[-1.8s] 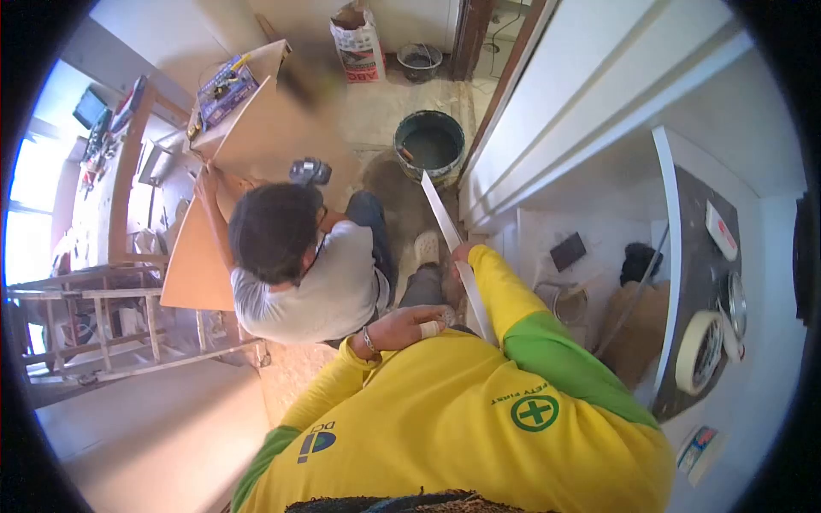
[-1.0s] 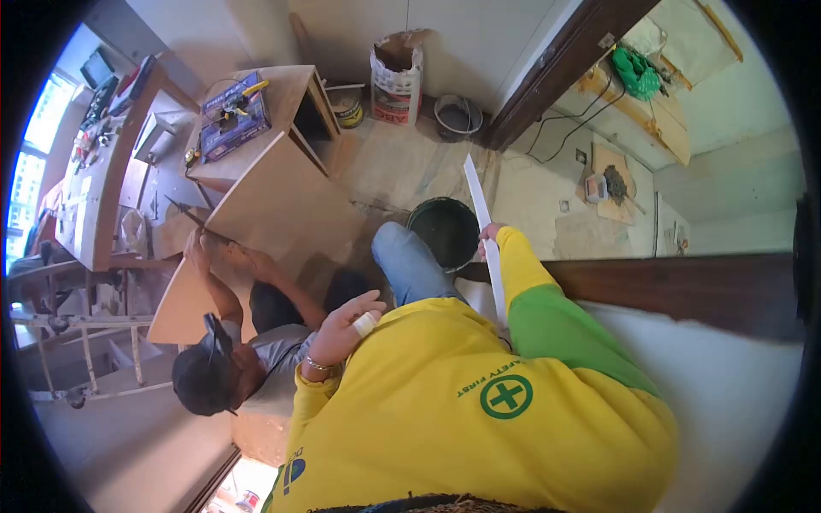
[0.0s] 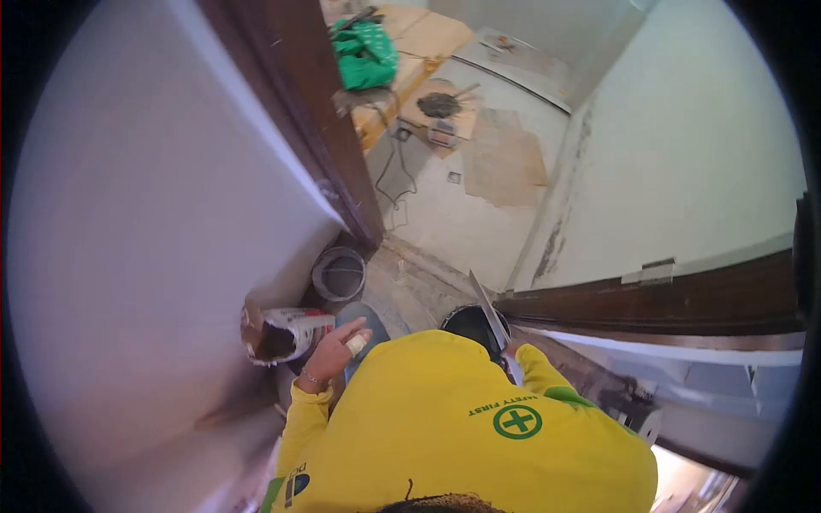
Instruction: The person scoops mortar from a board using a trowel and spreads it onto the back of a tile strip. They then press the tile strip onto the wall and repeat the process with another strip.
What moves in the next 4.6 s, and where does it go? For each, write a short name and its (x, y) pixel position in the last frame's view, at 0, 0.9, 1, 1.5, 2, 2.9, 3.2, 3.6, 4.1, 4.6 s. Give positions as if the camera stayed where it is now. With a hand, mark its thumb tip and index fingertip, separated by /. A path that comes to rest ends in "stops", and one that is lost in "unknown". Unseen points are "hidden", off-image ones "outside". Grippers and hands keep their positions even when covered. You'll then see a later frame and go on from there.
long white tile strip: (493, 321) (519, 234) (527, 217) (568, 132) (566, 123) (509, 48) (497, 62) (483, 75) (471, 75) (463, 72)
long white tile strip: (490, 321) (517, 244) (524, 227) (564, 141) (563, 132) (507, 56) (496, 69) (481, 79) (468, 78) (461, 79)
left hand: (365, 334)/(362, 317) (462, 101)/(459, 105) (474, 86)/(470, 91) (515, 86)/(504, 87) (533, 57)/(526, 61) (520, 47)/(517, 52) (496, 59)/(492, 62) (475, 73)/(473, 76) (463, 70)/(460, 74) (457, 70)/(454, 76)
right hand: (502, 352)/(501, 350) (511, 258)/(512, 262) (520, 239)/(521, 242) (569, 143)/(566, 148) (570, 135)/(572, 139) (528, 56)/(524, 56) (517, 65)/(516, 67) (503, 77)/(504, 80) (488, 81)/(489, 84) (484, 78)/(485, 83)

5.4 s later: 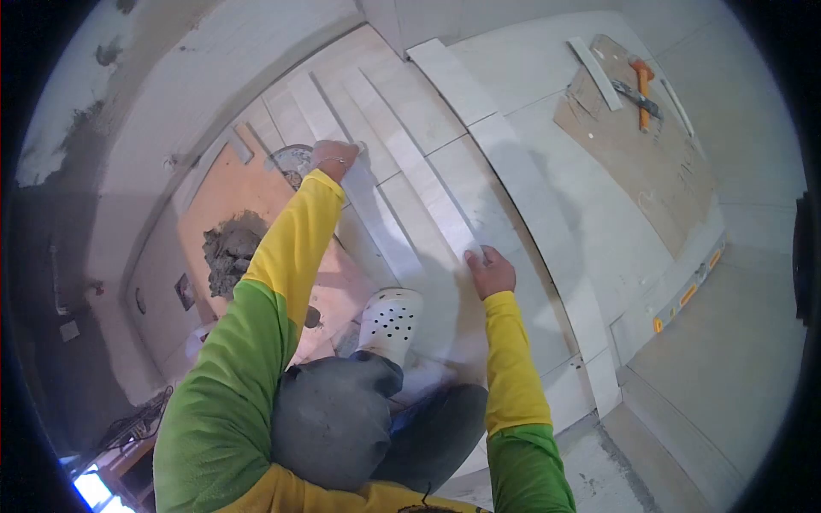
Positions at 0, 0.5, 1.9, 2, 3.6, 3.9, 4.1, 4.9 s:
long white tile strip: (417, 167) (430, 177) (530, 256) (530, 259) (524, 240) (536, 262) (539, 263) (540, 268)
left hand: (357, 142)/(343, 153) (366, 129)/(348, 135) (522, 254)/(520, 239) (523, 252)/(520, 237) (462, 141)/(466, 135) (467, 133)/(470, 128) (470, 138)/(471, 133) (436, 392)/(444, 392)
right hand: (469, 251)/(481, 248) (488, 271)/(500, 266) (572, 355)/(578, 355) (573, 355)/(579, 356) (573, 352)/(576, 349) (579, 356)/(583, 354) stops

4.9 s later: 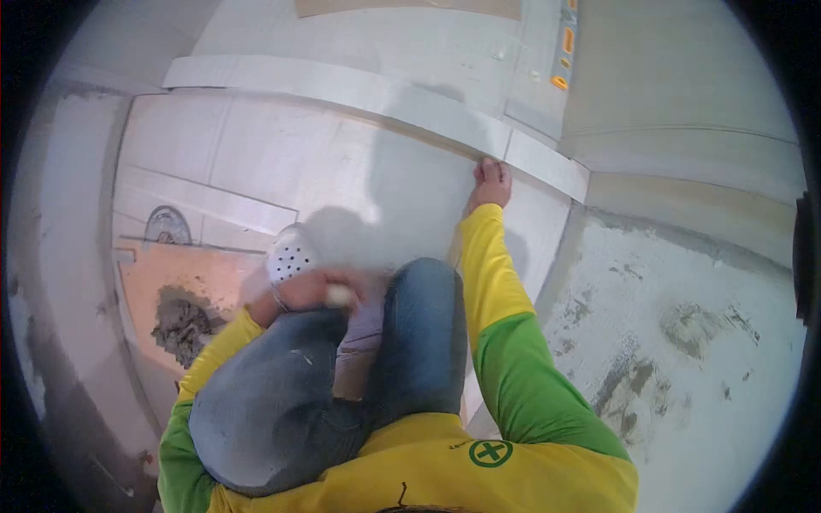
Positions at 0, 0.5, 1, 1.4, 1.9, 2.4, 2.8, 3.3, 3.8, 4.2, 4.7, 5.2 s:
long white tile strip: (372, 119) (363, 115) (363, 102) (334, 108) (335, 107) (369, 102) (368, 97) (341, 130) (305, 194) (159, 248) (159, 279) (161, 309)
left hand: (347, 293)/(359, 287) (359, 361)/(372, 350) (272, 193)/(284, 175) (228, 95)/(224, 89) (238, 113)/(231, 94) (220, 130)/(215, 113) (284, 162)/(283, 141) (310, 148)/(318, 146) (282, 187)/(286, 175) (141, 235)/(147, 223) unknown
right hand: (488, 157)/(494, 154) (485, 157)/(492, 153) (482, 154)/(481, 154) (481, 156)/(479, 155) (480, 157)/(477, 156) (478, 155)/(478, 156) (478, 159)/(477, 159) (472, 205)/(485, 198) (436, 275)/(444, 263) (374, 258)/(377, 233) unknown

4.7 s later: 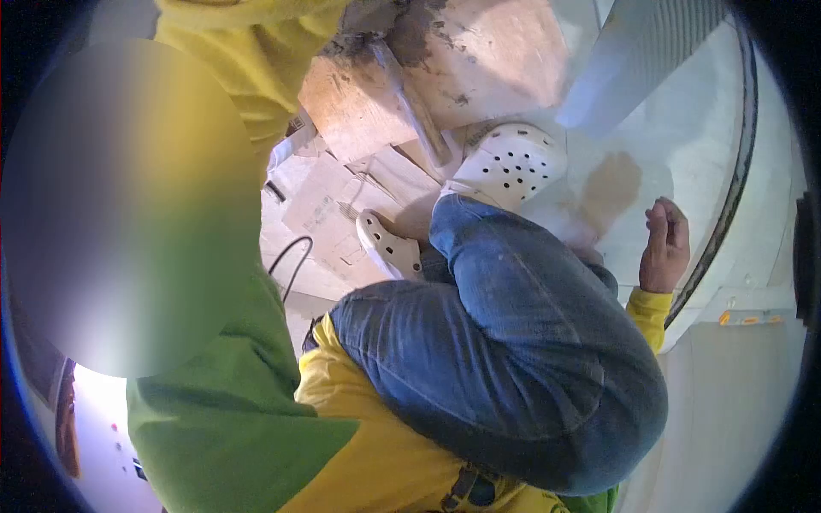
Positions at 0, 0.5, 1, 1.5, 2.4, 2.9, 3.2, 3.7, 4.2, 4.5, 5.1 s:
long white tile strip: outside outside (96, 119) (180, 119) (262, 96) (337, 99) (333, 122) (308, 155) (299, 160) stops
wooden-handled trowel: (395, 80) (395, 80) (377, 62) (373, 8) (404, 95) (465, 88) (498, 73) outside (506, 0) (479, 20) (507, 51)

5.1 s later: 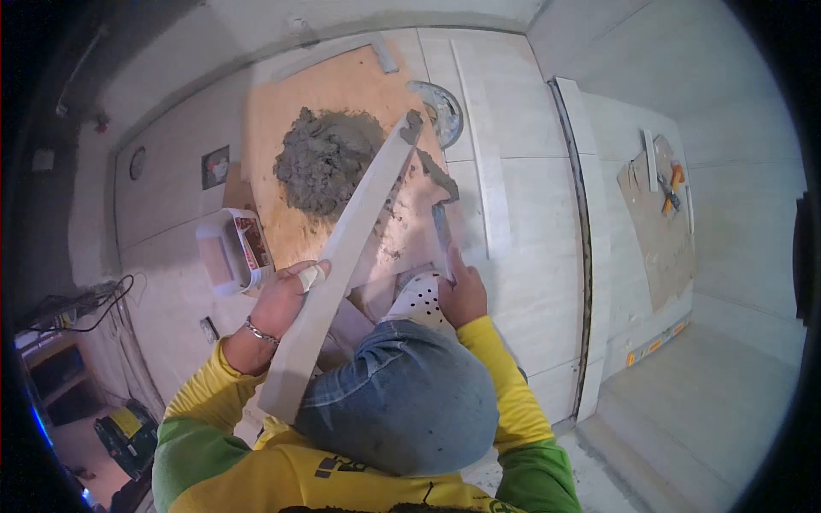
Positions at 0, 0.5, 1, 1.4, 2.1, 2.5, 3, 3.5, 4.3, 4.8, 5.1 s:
long white tile strip: (344, 251) (342, 249) (334, 243) (343, 225) (330, 239) (296, 199) (292, 206) (329, 231) stops
wooden-handled trowel: (440, 212) (417, 207) (458, 178) (451, 148) (440, 189) (417, 191) (413, 218) (437, 210) (431, 197) (402, 209) (431, 221)
left hand: (323, 261)/(333, 272) (322, 257)/(333, 272) (309, 270)/(316, 280) (310, 270)/(316, 268) (302, 266)/(307, 275) (273, 219)/(278, 234) (271, 214)/(282, 228) (314, 240)/(326, 245) (314, 232)/(332, 246) (316, 233)/(334, 247) (321, 232)/(332, 249)
right hand: (443, 278)/(456, 239) (413, 268)/(427, 233) (469, 237)/(480, 201) (479, 197)/(477, 166) (437, 245)/(449, 213) (446, 249)/(443, 213) (458, 252)/(442, 221) (451, 279)/(462, 239) (467, 269)/(459, 230) (426, 284)/(432, 242) (451, 289)/(454, 254)

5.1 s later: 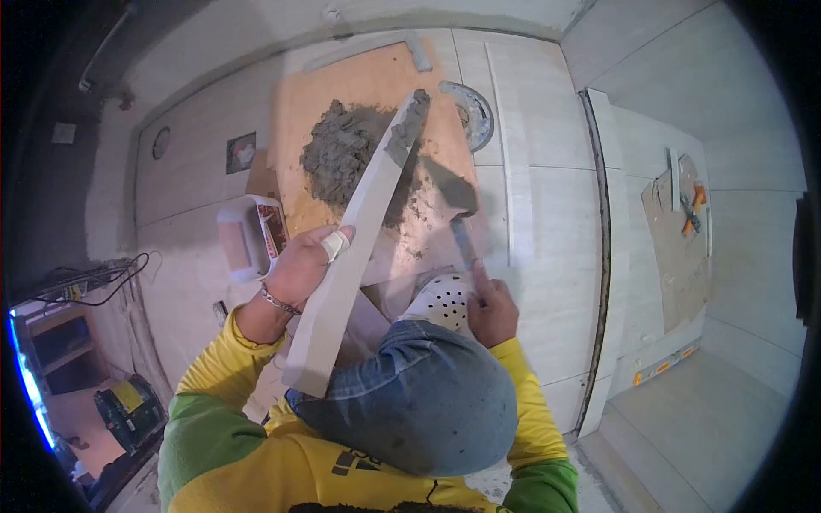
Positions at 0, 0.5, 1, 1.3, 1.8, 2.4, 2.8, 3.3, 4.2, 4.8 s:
long white tile strip: (358, 231) (357, 224) (359, 226) (370, 226) (367, 225) (318, 209) (310, 218) (327, 233) (362, 241) (353, 233)
wooden-handled trowel: (458, 224) (448, 177) (447, 173) (428, 182) (440, 145) (439, 201) (414, 204) (448, 265) (462, 242) (453, 276)
left hand: (348, 227)/(358, 245) (345, 237)/(349, 248) (342, 229)/(355, 238) (352, 222)/(365, 229) (349, 217)/(368, 232) (304, 189)/(332, 203) (277, 224)/(291, 224) (300, 246)/(312, 247) (338, 255)/(351, 258) (324, 248)/(335, 245)
right hand: (472, 294)/(478, 259) (520, 228)/(494, 187) (456, 247)/(466, 211) (427, 249)/(440, 215) (440, 209)/(454, 174) (472, 264)/(467, 228) (454, 252)/(441, 220) (491, 326)/(482, 290) (500, 320)/(497, 280) (475, 333)/(474, 305)

